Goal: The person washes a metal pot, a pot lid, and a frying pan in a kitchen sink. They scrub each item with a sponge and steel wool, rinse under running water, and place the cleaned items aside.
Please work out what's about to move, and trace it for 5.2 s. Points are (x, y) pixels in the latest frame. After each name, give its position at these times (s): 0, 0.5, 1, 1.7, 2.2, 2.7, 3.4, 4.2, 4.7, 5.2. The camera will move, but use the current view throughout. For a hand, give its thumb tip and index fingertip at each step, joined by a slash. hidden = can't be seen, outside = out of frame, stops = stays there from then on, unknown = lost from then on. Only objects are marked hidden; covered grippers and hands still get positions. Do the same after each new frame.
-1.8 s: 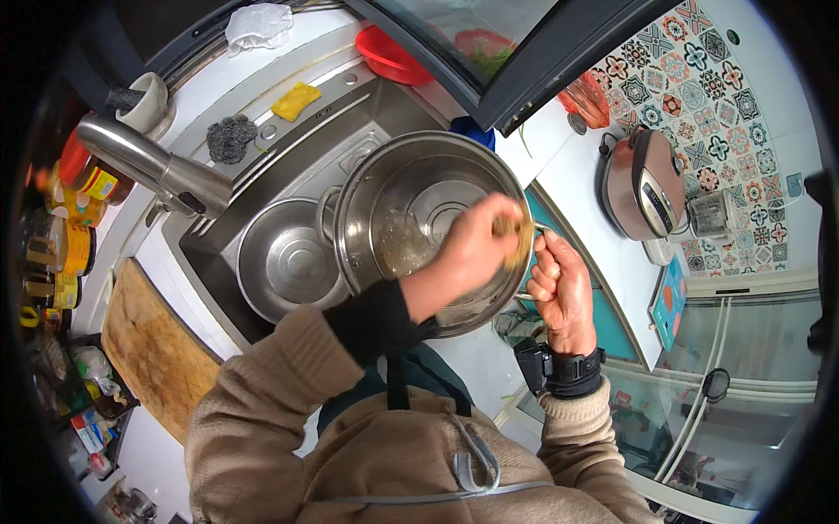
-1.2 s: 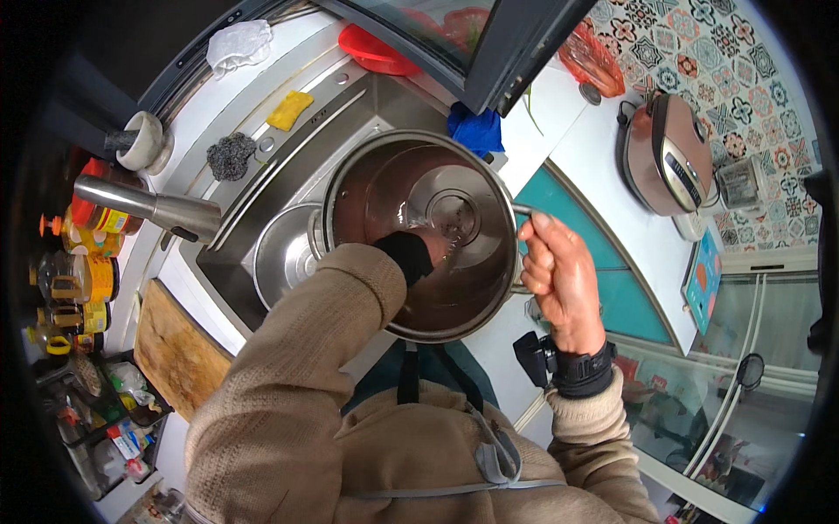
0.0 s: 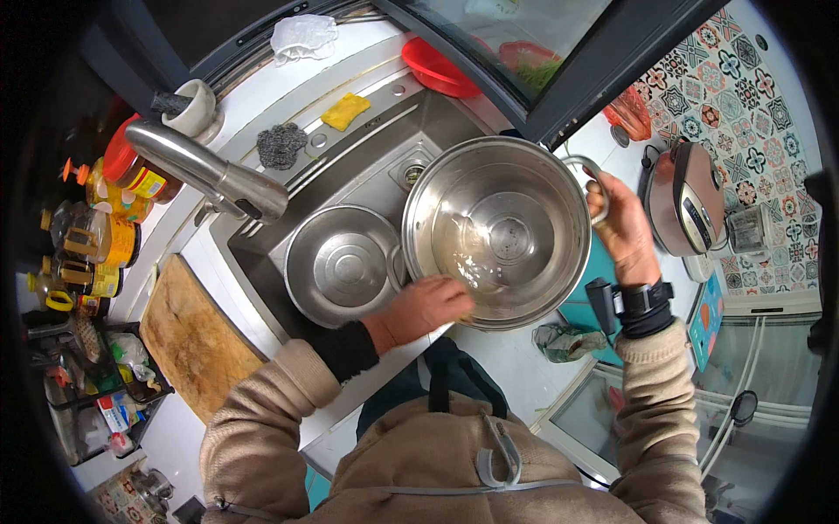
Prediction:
large steel pot with two handles: (497, 232) (500, 218) (505, 217) (483, 238) (477, 234) (477, 234) (480, 220) (486, 242) stops
small brown scrubbing sponge: (465, 316) (542, 306) (495, 323) hidden hidden (488, 292) (488, 292) (483, 269) (480, 257) hidden
left hand: (461, 316)/(462, 307) (530, 321)/(546, 301) (474, 343)/(487, 331) (488, 244)/(495, 235) (548, 273)/(553, 264) (477, 308)/(485, 291) (478, 309)/(491, 293) (455, 234)/(455, 228) (475, 278)/(480, 273) (432, 255)/(431, 243)
right hand: (600, 171)/(586, 173) (574, 244)/(589, 201) (578, 240)/(592, 201) (560, 266)/(566, 214) (555, 256)/(554, 206) (557, 255)/(557, 205) (545, 268)/(561, 247) (559, 269)/(588, 283) (562, 262)/(591, 277) (557, 258)/(588, 271)

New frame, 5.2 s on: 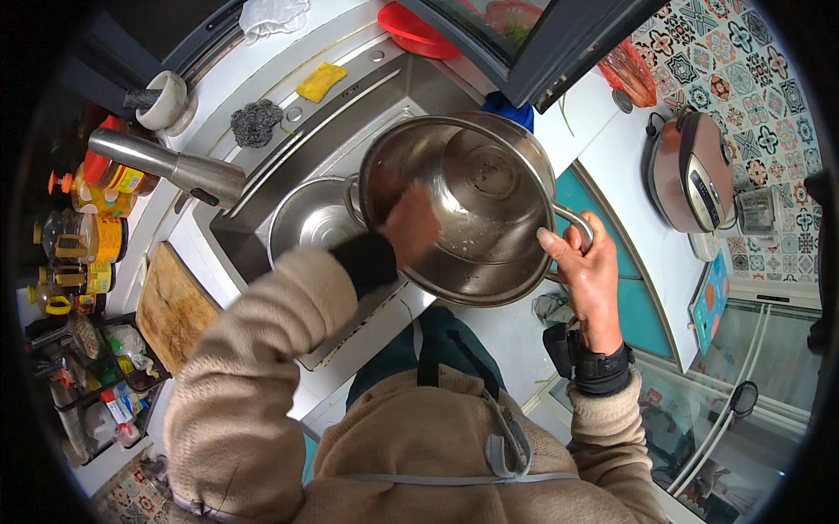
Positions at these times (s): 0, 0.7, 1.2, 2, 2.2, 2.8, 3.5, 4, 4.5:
large steel pot with two handles: (458, 208) (460, 206) (458, 203) (465, 195) (472, 191) (456, 229) (417, 166) (405, 93) (412, 118)
small brown scrubbing sponge: hidden hidden hidden hidden hidden (344, 187) (332, 149) hidden hidden
left hand: (413, 226)/(413, 213) (396, 219)/(397, 202) (436, 190)/(432, 189) (466, 121)/(469, 109) (527, 141)/(536, 134) (333, 202)/(336, 183) (323, 153)/(324, 136) (358, 151)/(362, 137) (391, 159)/(390, 143)
right hand: (540, 233)/(577, 248) (545, 227)/(580, 243) (537, 229)/(575, 244) (552, 220)/(588, 233) (553, 223)/(587, 234) (565, 229)/(560, 256) (513, 139)/(523, 150) (410, 166)/(418, 156) (427, 233)/(418, 229)

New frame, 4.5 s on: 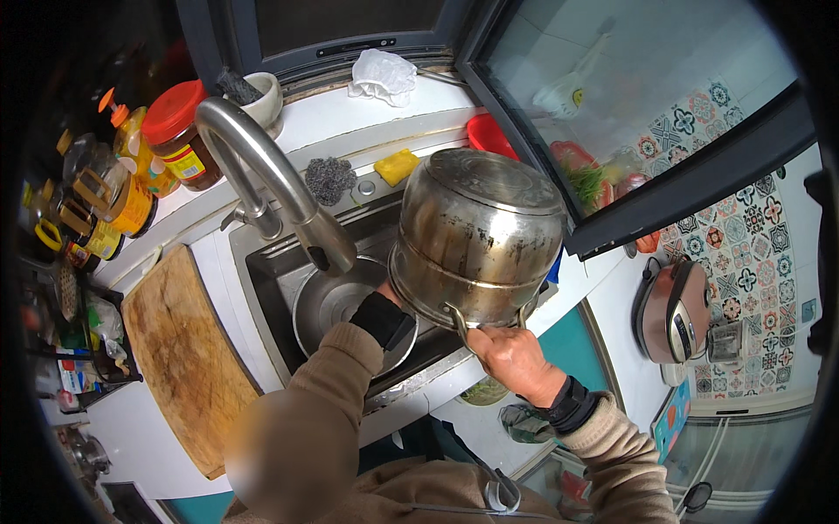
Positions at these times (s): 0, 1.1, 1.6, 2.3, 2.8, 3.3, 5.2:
large steel pot with two handles: (477, 237) (460, 281) (384, 299) (346, 330) (336, 330) (372, 341) (416, 262)
left hand: (433, 260)/(435, 244) (346, 258)/(346, 241) (235, 227)/(231, 216) (222, 213)/(221, 204) (231, 210)/(230, 203) (290, 300)/(310, 294) (339, 268)/(336, 248)
right hand: (484, 347)/(480, 342) (546, 278)/(546, 283) (531, 273)/(526, 308) (480, 255)/(485, 294) (450, 240)/(453, 284) (527, 308)/(520, 346) (509, 236)/(498, 252)

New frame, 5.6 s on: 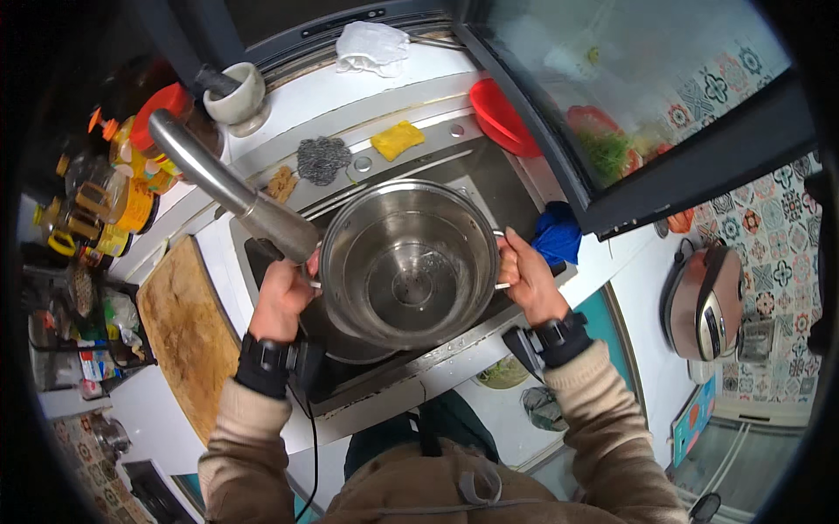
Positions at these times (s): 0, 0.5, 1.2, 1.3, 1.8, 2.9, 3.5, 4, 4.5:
large steel pot with two handles: (409, 265) (433, 244) (502, 244) (504, 245) (438, 255) (352, 291) (352, 287) (332, 289) (377, 323)
steel faucet lever: (220, 212) (220, 212) (220, 212) (220, 212) (220, 212) (233, 198) (228, 203) stops
left hand: (309, 236)/(323, 234) (333, 233)/(346, 239) (399, 222)/(402, 207) (398, 225)/(404, 208) (316, 235)/(328, 238) (232, 185)/(236, 192) (229, 202)/(231, 206) (230, 203)/(232, 196) (288, 268)/(305, 260)
right hand: (516, 228)/(508, 244) (539, 228)/(527, 247) (572, 317)/(563, 314) (570, 319)/(562, 315) (537, 313)/(527, 271) (435, 365)/(433, 321) (433, 364)/(436, 315) (419, 352)/(413, 310) (483, 378)/(471, 330)

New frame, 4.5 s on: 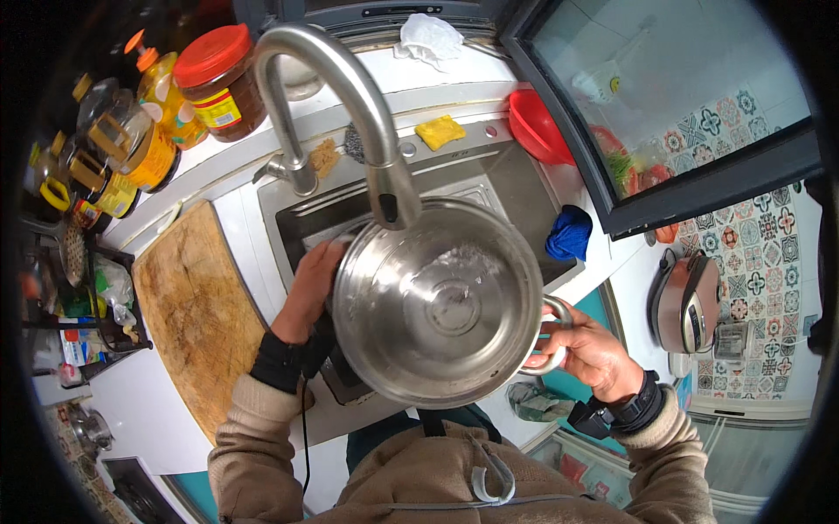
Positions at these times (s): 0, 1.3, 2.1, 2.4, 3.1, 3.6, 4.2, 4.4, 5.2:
large steel pot with two handles: (438, 301) (519, 217) (540, 266) (532, 296) (499, 303) (488, 315) (486, 383) (422, 521) (177, 492)
left hand: (333, 245)/(347, 238) (420, 194)/(424, 214) (446, 239)/(445, 211) (432, 239)/(441, 231) (394, 270)/(403, 265) (390, 285)/(397, 274) (409, 421)/(407, 417) outside/(331, 520) outside/(180, 523)
right hand: (544, 346)/(531, 306) (598, 256)/(596, 269) (577, 285)/(567, 280) (585, 296)/(574, 288) (548, 291)/(545, 280) (510, 291)/(507, 280) (469, 330)/(462, 321) (468, 345)/(460, 336) (181, 479)/(187, 469)

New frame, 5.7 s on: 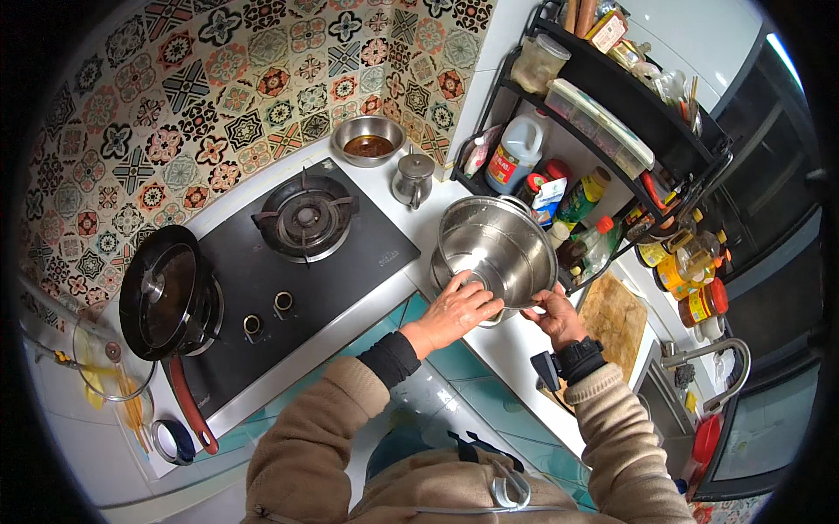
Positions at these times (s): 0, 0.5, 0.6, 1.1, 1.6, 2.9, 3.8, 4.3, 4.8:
amber glass lid with metal knob: (163, 293) (163, 293) (166, 295) (169, 287) (298, 254) (639, 498) (641, 435) (645, 430) (637, 428)
left hand: (478, 312)/(502, 301) (205, 301)/(198, 285) (151, 282)/(141, 266) (156, 276)/(144, 271) (303, 286)/(317, 231) (644, 396)/(642, 398) (657, 330)/(656, 329) (664, 396)/(664, 393) (652, 402)/(656, 387)
right hand: (534, 296)/(541, 277) (568, 291)/(561, 291) (576, 307)/(572, 310) (574, 391)/(565, 400) (559, 409)/(544, 401) (644, 520)/(646, 519) (652, 465)/(654, 460) (652, 459)/(652, 455) (648, 453)/(648, 446)

